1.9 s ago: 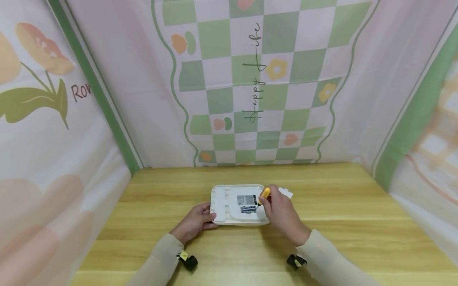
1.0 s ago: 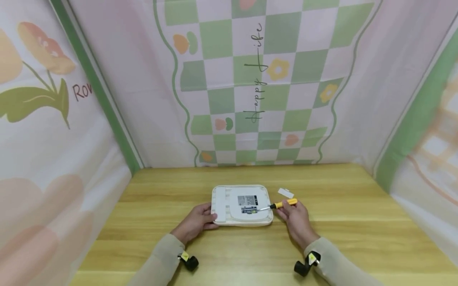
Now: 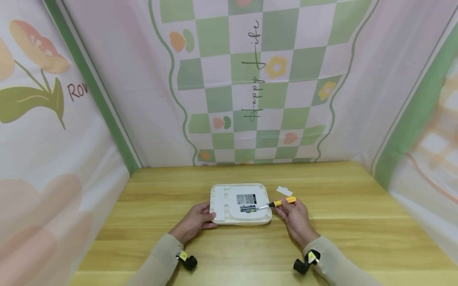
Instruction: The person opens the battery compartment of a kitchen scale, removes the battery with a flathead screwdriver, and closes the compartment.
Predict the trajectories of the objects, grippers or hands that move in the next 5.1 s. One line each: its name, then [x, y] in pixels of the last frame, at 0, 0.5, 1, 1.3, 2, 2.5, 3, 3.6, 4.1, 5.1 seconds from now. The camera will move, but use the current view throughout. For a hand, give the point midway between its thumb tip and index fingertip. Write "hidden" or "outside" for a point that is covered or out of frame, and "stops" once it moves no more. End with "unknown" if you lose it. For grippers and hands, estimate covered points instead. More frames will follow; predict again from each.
yellow-handled screwdriver: [278, 203] [281, 202] [287, 198] [289, 198] [296, 192] [296, 190] [297, 187] [305, 183] [312, 179] [312, 179]
right hand: [292, 198] [295, 196] [301, 193] [303, 192] [312, 187] [313, 188] [314, 189] [319, 183] [325, 179] [325, 180]

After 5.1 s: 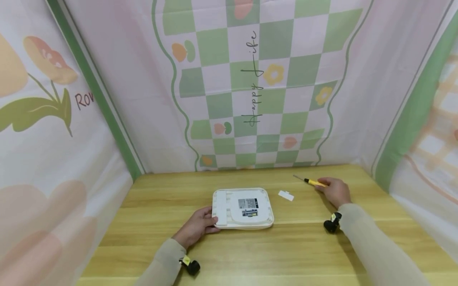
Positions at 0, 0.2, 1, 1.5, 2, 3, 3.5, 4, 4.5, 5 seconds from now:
right hand: [325, 182] [324, 183] [326, 185] [328, 186] [325, 182] [295, 190] [287, 193] [282, 196] [278, 199] [274, 204]

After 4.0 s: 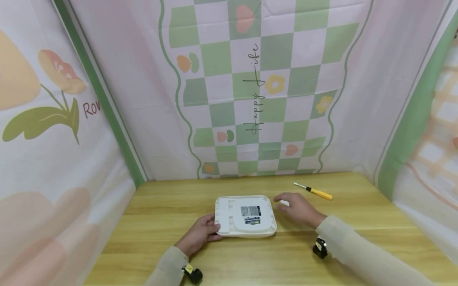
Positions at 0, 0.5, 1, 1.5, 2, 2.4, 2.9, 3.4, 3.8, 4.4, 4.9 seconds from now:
small blue and silver battery: [252, 219] [252, 219] [252, 219] [252, 219] [252, 219] [252, 218] [252, 219] [253, 218] [255, 217] [257, 215] [259, 212]
right hand: [284, 203] [280, 206] [277, 211] [271, 214] [267, 215] [267, 217] [267, 217] [267, 215] [268, 214] [270, 212] [272, 209]

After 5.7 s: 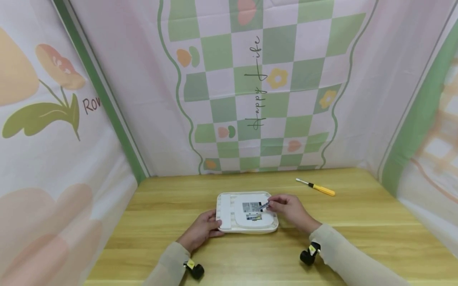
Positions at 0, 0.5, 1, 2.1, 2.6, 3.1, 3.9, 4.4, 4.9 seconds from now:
small blue and silver battery: [265, 206] [271, 204] [273, 199] [289, 201] [296, 203] [301, 204] [308, 206] [311, 207] [311, 207]
right hand: [279, 203] [284, 198] [287, 199] [302, 201] [309, 202] [314, 203] [321, 204] stops

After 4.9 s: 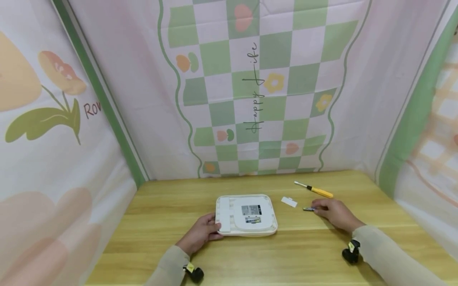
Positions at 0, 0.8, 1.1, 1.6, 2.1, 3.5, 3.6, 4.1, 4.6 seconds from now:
right hand: [321, 208] [322, 209] [322, 209] [322, 208] [321, 207] [301, 202] [298, 203] [289, 204] [281, 209]

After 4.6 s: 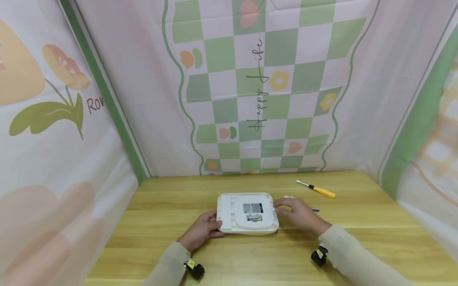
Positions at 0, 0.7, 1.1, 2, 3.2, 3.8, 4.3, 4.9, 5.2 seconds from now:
small blue and silver battery: [255, 218] [255, 218] [255, 218] [253, 218] [256, 213] [262, 212] [269, 211] [280, 212] [286, 212]
right hand: [283, 208] [274, 213] [268, 217] [267, 219] [269, 213] [275, 212] [282, 211] [293, 211] [298, 210]

